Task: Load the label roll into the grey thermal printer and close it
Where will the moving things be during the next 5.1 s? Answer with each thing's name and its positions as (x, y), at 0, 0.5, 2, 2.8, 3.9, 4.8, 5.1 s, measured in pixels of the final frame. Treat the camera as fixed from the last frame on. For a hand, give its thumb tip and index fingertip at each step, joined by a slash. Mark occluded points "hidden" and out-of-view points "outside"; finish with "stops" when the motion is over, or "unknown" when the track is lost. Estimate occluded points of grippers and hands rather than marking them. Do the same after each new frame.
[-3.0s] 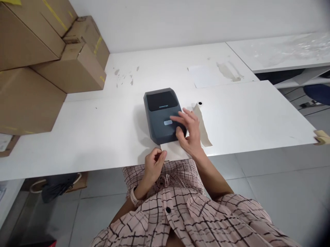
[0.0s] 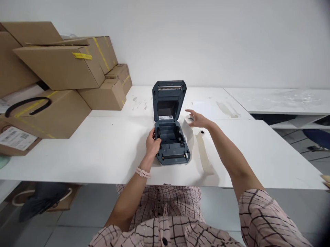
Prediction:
grey thermal printer with hinged lid: (170, 123) (170, 124) (169, 123) (169, 123) (169, 123) (173, 137) (172, 138)
small narrow white paper roll: (202, 134) (202, 135) (169, 139) stops
left hand: (160, 140)/(156, 127) (160, 140)/(156, 127) (163, 137)/(157, 126) (164, 136)/(156, 125) (165, 136)/(155, 125) (147, 152)/(143, 141) (167, 150)/(156, 137)
right hand: (188, 126)/(185, 110) (203, 137)/(199, 131) (174, 165)/(171, 158) (178, 164)/(171, 159) (178, 170)/(173, 160) (189, 128)/(180, 122) (180, 152)/(173, 141)

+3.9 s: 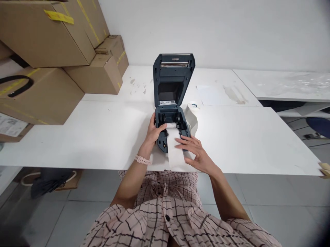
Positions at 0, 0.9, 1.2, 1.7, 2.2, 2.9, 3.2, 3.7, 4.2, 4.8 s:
grey thermal printer with hinged lid: (171, 108) (177, 124) (174, 126) (175, 125) (174, 127) (175, 128) (175, 122) (171, 107) stops
small narrow white paper roll: (171, 126) (171, 126) (171, 126) (171, 126) (171, 126) (171, 126) (171, 126) (171, 125) (169, 128) (209, 123)
left hand: (167, 123)/(155, 111) (147, 140)/(142, 129) (169, 138)/(156, 124) (170, 148)/(157, 136) (177, 159)/(171, 167) (165, 146)/(156, 130) (158, 120)/(152, 104) (164, 126)/(158, 108) (160, 127)/(155, 108) (160, 127)/(157, 111)
right hand: (180, 158)/(174, 148) (196, 114)/(185, 108) (183, 140)/(176, 129) (184, 142)/(177, 130) (184, 143)/(178, 132) (187, 142)/(192, 128) (202, 114)/(208, 93) (174, 117)/(168, 114) (173, 129)/(162, 125) (206, 127)/(206, 120)

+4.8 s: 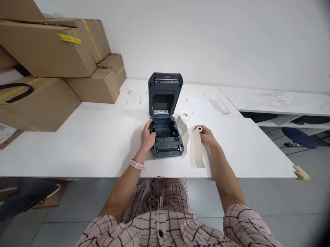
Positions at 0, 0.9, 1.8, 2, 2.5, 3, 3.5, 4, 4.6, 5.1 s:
large wide white label roll: (184, 119) hidden (163, 129) stops

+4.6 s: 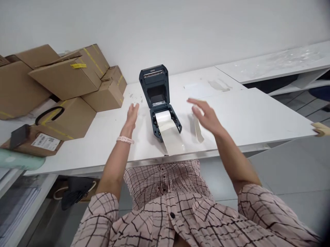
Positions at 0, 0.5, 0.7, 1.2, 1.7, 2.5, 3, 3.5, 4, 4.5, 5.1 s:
grey thermal printer with hinged lid: (160, 107) (160, 107) (160, 107) (160, 104) (164, 117) (165, 119) (165, 119) (162, 115) (164, 117) (161, 106) (161, 105)
left hand: (139, 103)/(135, 103) (179, 129)/(175, 117) (177, 136)/(174, 121) (179, 141)/(180, 127) (169, 146)/(171, 138) (159, 127)/(154, 122) (171, 140)/(172, 146) (160, 133)/(152, 125) (155, 133)/(151, 126) (156, 120)/(150, 111) (157, 123)/(153, 112)
right hand: (189, 110)/(183, 103) (171, 81)/(171, 76) (172, 89)/(173, 80) (160, 45)/(154, 55) (169, 110)/(163, 110) (173, 123)/(178, 113) (173, 123)/(178, 112) (165, 124)/(162, 116) (180, 126)/(180, 117) (165, 87)/(170, 69) (162, 121)/(151, 110)

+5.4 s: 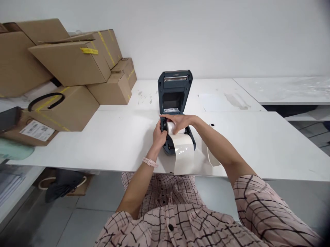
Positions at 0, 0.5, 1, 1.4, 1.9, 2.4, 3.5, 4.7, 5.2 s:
grey thermal printer with hinged lid: (175, 113) (176, 113) (175, 113) (175, 113) (175, 113) (175, 113) (175, 113) (175, 114) (176, 120)
large wide white label roll: (175, 128) (189, 112) (199, 113) stops
small narrow white paper roll: (212, 126) (212, 126) (212, 126) (212, 127) (173, 124) (175, 129) stops
left hand: (166, 132)/(162, 118) (165, 132)/(161, 119) (165, 132)/(161, 119) (166, 132)/(161, 119) (166, 132)/(161, 119) (167, 131)/(162, 119) (171, 129)/(161, 118) (179, 154)/(163, 138) (163, 137)/(156, 129)
right hand: (173, 134)/(159, 116) (195, 117)/(186, 91) (196, 116)/(200, 98) (210, 129)/(207, 123) (175, 128)/(167, 121) (184, 148)/(170, 142) (185, 155)/(176, 150) (189, 66)/(182, 68) unknown

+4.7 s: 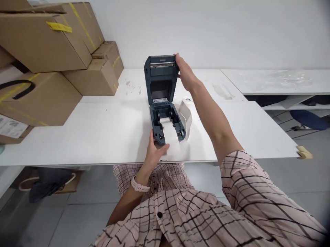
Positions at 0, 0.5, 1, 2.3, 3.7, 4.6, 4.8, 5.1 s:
grey thermal printer with hinged lid: (163, 103) (165, 109) (167, 116) (166, 116) (166, 102) stops
small narrow white paper roll: (165, 121) (165, 121) (165, 121) (165, 121) (165, 121) (162, 117) (163, 116) (218, 114)
left hand: (169, 142)/(153, 128) (152, 127)/(146, 119) (159, 120)/(155, 113) (170, 140)/(166, 148) (158, 116)/(152, 106) (154, 117)/(151, 104) stops

